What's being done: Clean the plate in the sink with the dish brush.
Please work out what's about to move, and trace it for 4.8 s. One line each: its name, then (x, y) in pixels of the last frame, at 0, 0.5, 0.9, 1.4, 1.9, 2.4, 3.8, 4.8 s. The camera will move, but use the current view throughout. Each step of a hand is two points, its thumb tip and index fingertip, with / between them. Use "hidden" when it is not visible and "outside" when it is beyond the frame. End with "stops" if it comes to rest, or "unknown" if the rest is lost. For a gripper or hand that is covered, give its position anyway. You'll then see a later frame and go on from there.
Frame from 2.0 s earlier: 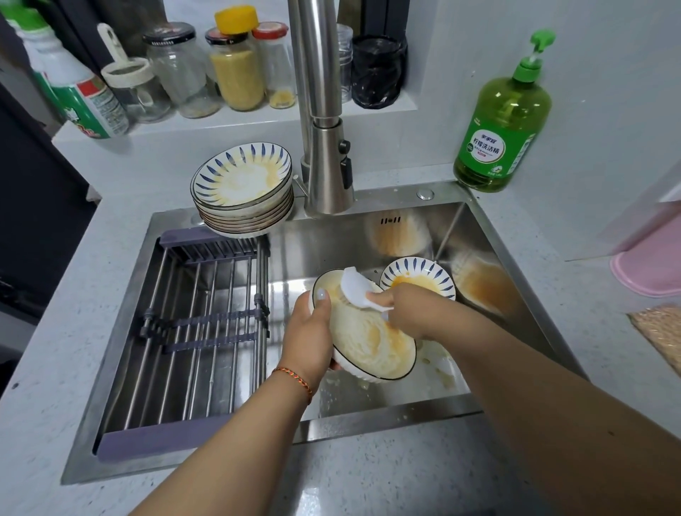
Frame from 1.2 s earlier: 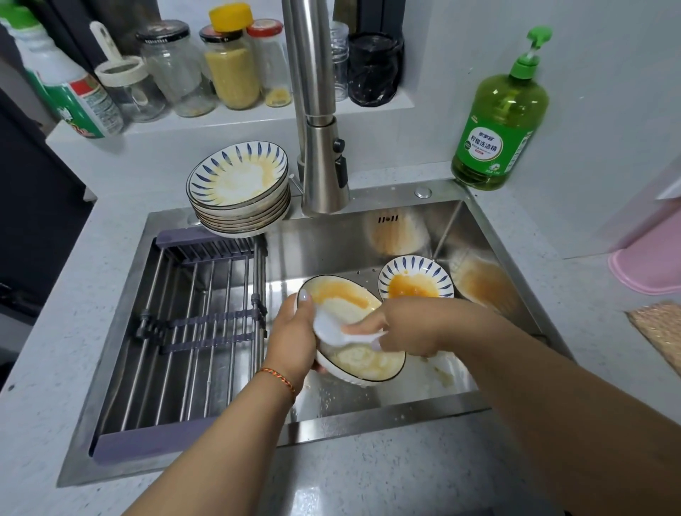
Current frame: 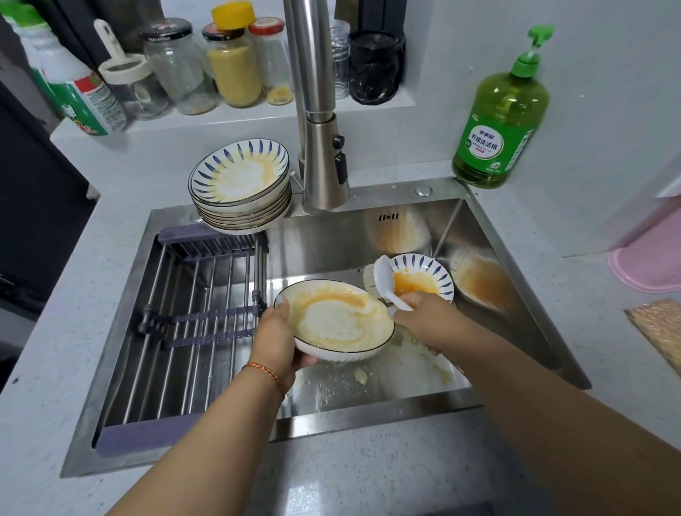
white plate with dark rim: (335, 319) (344, 327) (360, 326) (383, 324) (360, 336) (355, 326) (360, 323) (351, 313)
white dish brush: (390, 293) (370, 280) (382, 275) (394, 270) (367, 286) (380, 272) (394, 257) (382, 256)
left hand: (285, 298)/(302, 305) (299, 315)/(319, 328) (318, 323)/(332, 335) (363, 340)/(355, 318) (355, 330)/(347, 311) (353, 326)/(345, 306) (354, 331)/(334, 298) (355, 308)/(338, 290)
right hand: (389, 308)/(388, 304) (378, 351)/(381, 318) (393, 338)/(400, 315) (404, 334)/(403, 310) (401, 311)/(366, 272) (407, 286)/(378, 266) (388, 291)/(382, 270) (418, 272)/(377, 243)

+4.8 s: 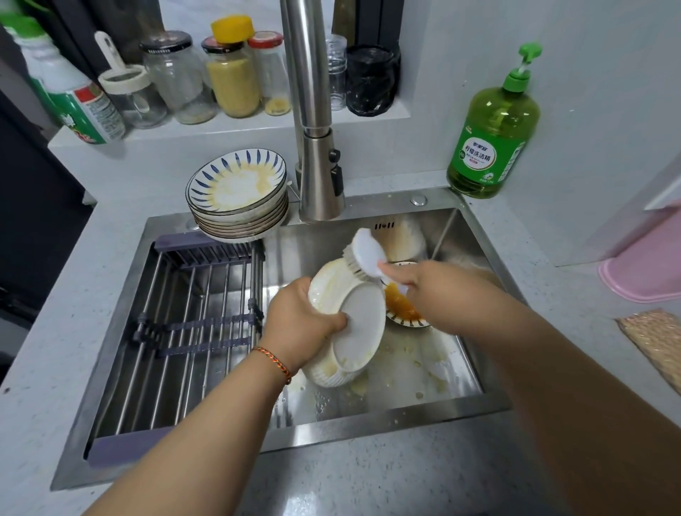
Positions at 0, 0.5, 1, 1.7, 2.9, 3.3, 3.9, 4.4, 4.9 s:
white plate with dark rim: (347, 322) (340, 322) (324, 312) (345, 333) (334, 319) (328, 318) (342, 329) (322, 310) (322, 327)
white dish brush: (378, 266) (367, 268) (385, 286) (380, 264) (378, 271) (388, 285) (389, 270) (381, 273) (324, 291)
left hand: (350, 318)/(334, 299) (342, 321)/(330, 299) (323, 308)/(304, 290) (340, 335)/(330, 307) (331, 326)/(319, 302) (329, 320)/(312, 292) (331, 321)/(320, 294) (323, 315)/(307, 285) (321, 322)/(311, 300)
right hand: (413, 282)/(372, 253) (395, 288)/(371, 268) (397, 303)/(380, 272) (380, 293)/(377, 249) (393, 286)/(381, 279) (402, 294)/(384, 285) (373, 308)/(384, 296) (401, 285)/(384, 276) (348, 308)/(335, 291)

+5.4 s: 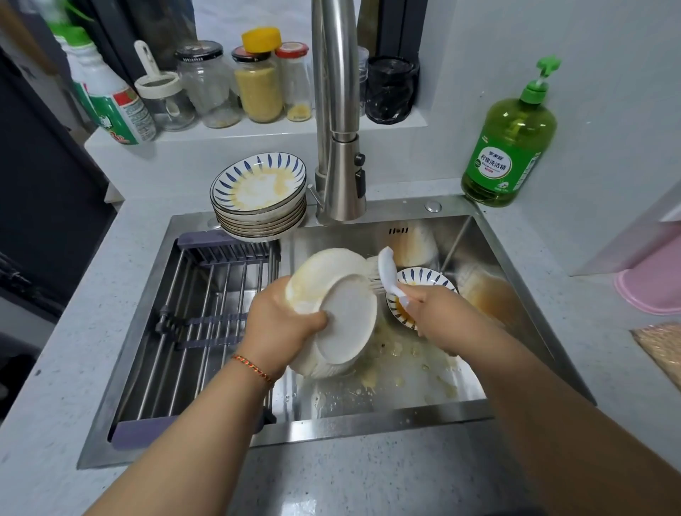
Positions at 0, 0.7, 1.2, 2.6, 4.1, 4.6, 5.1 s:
white plate with dark rim: (333, 313) (348, 319) (349, 322) (310, 290) (252, 170) (258, 175) (261, 179)
white dish brush: (392, 285) (410, 276) (392, 266) (366, 282) (408, 317) (422, 315) (468, 325)
left hand: (329, 319)/(315, 289) (335, 319)/(328, 289) (345, 329)/(330, 295) (298, 287)/(284, 261) (268, 192)/(262, 186) (260, 205)/(269, 203) (392, 332)/(392, 336)
right hand: (406, 295)/(394, 288) (402, 295)/(402, 296) (408, 288)/(389, 258) (394, 307)/(368, 266) (421, 331)/(407, 304) (418, 335)/(419, 309) (466, 338)/(468, 318)

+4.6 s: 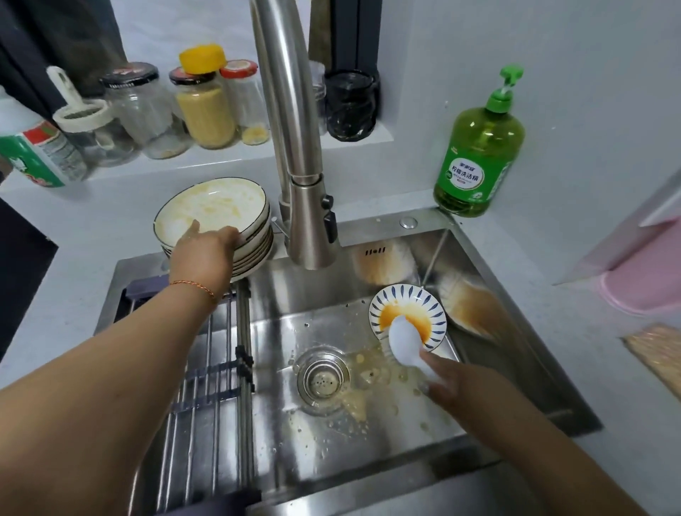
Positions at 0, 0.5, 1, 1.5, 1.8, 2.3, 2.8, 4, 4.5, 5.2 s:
blue-striped plate: (408, 317) (408, 317) (417, 313) (411, 325) (397, 346) (361, 365) (352, 377) (365, 375) (359, 374) (357, 381)
white dish brush: (413, 353) (462, 356) (488, 345) (462, 341) (422, 344) (391, 351) (388, 371) (348, 362) (352, 382) (363, 399)
left hand: (219, 245)/(229, 240) (381, 363)/(381, 365) (399, 344)/(402, 342) (374, 335)/(380, 340) (338, 337)/(353, 340) (299, 344)/(322, 339) (294, 352)/(316, 350) (305, 339)/(327, 336) (295, 344)/(319, 343) (294, 346)/(320, 351)
right hand: (412, 379)/(408, 345) (463, 373)/(461, 346) (493, 362)/(485, 333) (490, 360)/(485, 358) (453, 357)/(434, 348) (420, 361)/(402, 351) (427, 369)/(401, 365) (368, 362)/(359, 361) (377, 379)/(366, 379) (390, 393)/(377, 397)

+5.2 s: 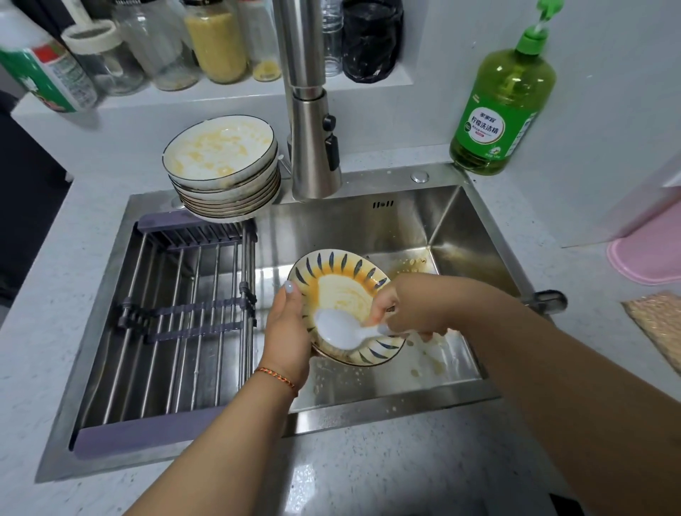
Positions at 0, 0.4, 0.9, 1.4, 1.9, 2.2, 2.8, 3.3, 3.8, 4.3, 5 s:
blue-striped plate: (347, 305) (361, 310) (364, 312) (362, 312) (349, 304) (369, 312) (366, 307) (361, 304) (363, 307) (334, 297) (348, 295)
white dish brush: (354, 332) (365, 272) (347, 279) (399, 292) (404, 316) (346, 296) (351, 290) (352, 309) (361, 274) (394, 286) (412, 258)
left hand: (293, 280)/(318, 288) (306, 277)/(327, 271) (305, 272)/(331, 270) (311, 270)/(337, 270) (294, 271)/(320, 269) (308, 276)/(333, 278) (307, 267)/(336, 268) (301, 268)/(329, 274) (311, 269)/(336, 270) (281, 261)/(308, 266) (314, 290)/(289, 277)
right hand: (381, 328)/(368, 331) (385, 287)/(375, 275) (367, 287)/(362, 284) (425, 290)/(420, 290) (433, 313)/(419, 316) (369, 299)/(356, 295) (371, 296)/(360, 295) (375, 310)/(364, 312) (381, 288)/(369, 281) (424, 300)/(409, 291) (401, 298)/(403, 294)

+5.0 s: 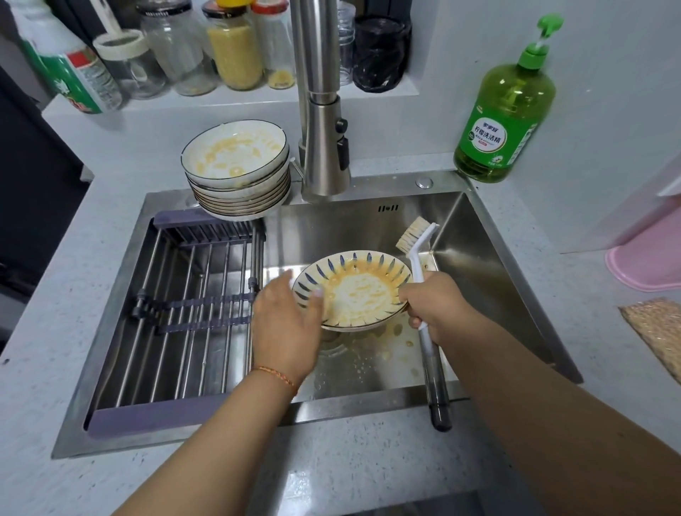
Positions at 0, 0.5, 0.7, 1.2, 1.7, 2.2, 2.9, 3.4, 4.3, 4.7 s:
blue-striped plate: (353, 290) (348, 291) (350, 294) (350, 297) (347, 298) (349, 295) (340, 287) (336, 299) (339, 307) (332, 304)
white dish brush: (415, 257) (405, 246) (372, 266) (374, 263) (396, 259) (412, 262) (371, 247) (353, 255) (402, 268) (394, 270)
left hand: (322, 284)/(297, 272) (343, 305)/(330, 287) (352, 299)/(337, 279) (349, 298)/(336, 280) (350, 300)/(336, 278) (346, 310)/(328, 275) (345, 293)/(330, 268) (344, 299)/(328, 274) (328, 303)/(312, 277) (335, 304)/(319, 280)
right hand: (404, 295)/(405, 292) (412, 252)/(401, 249) (391, 278)/(372, 260) (392, 272)/(381, 260) (410, 274)/(403, 269) (389, 287)/(391, 279) (391, 265)/(375, 233) (381, 271)/(356, 234) (376, 299)/(383, 285) (406, 279)/(399, 279)

